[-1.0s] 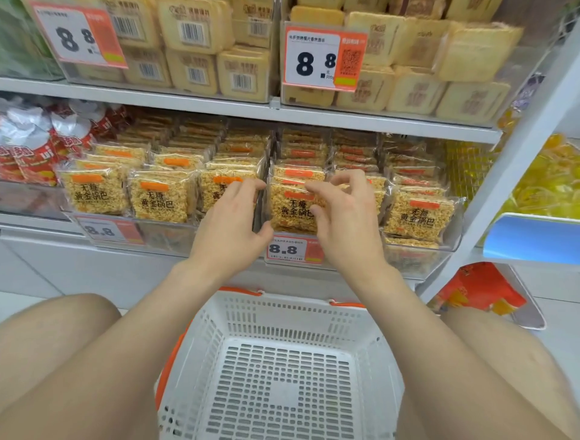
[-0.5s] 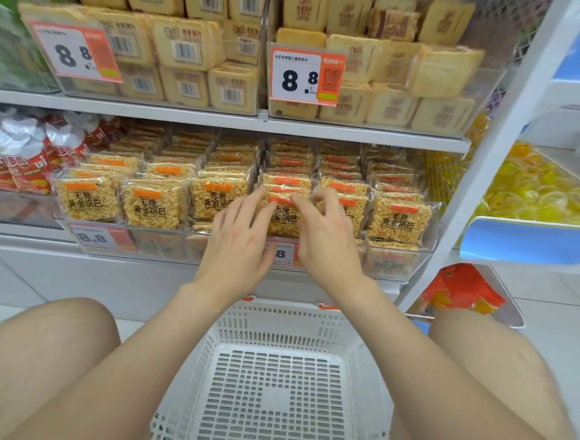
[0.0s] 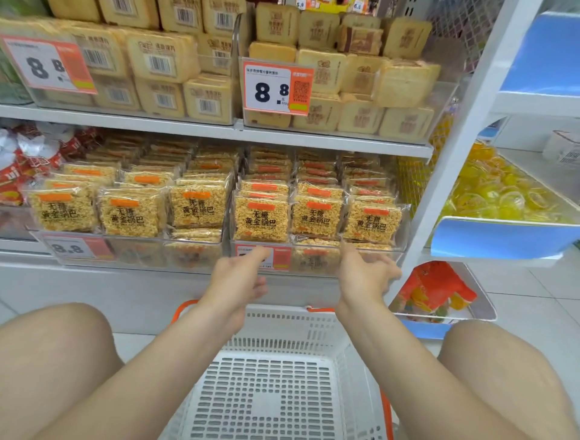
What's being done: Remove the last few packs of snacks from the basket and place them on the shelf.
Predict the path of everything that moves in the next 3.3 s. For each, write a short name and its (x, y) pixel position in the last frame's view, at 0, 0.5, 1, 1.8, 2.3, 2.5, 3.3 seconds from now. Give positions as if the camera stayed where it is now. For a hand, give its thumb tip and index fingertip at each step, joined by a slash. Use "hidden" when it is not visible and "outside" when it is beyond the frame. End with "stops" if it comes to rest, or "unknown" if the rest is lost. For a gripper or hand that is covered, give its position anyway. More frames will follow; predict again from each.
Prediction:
clear bin of orange-label rice cracker packs: (136, 215) (136, 215) (136, 215) (136, 215) (139, 211) (136, 211) (145, 198)
left hand: (270, 251)/(255, 262) (257, 238)/(257, 251) (273, 261)/(266, 258) (243, 261)/(242, 256) (153, 225)/(148, 234) (154, 236)/(143, 239) (162, 234)/(147, 216)
right hand: (348, 243)/(375, 258) (342, 247)/(349, 250) (342, 246)/(345, 246) (293, 245)/(287, 248) (208, 247)/(196, 239) (201, 245)/(193, 245) (194, 219)/(194, 219)

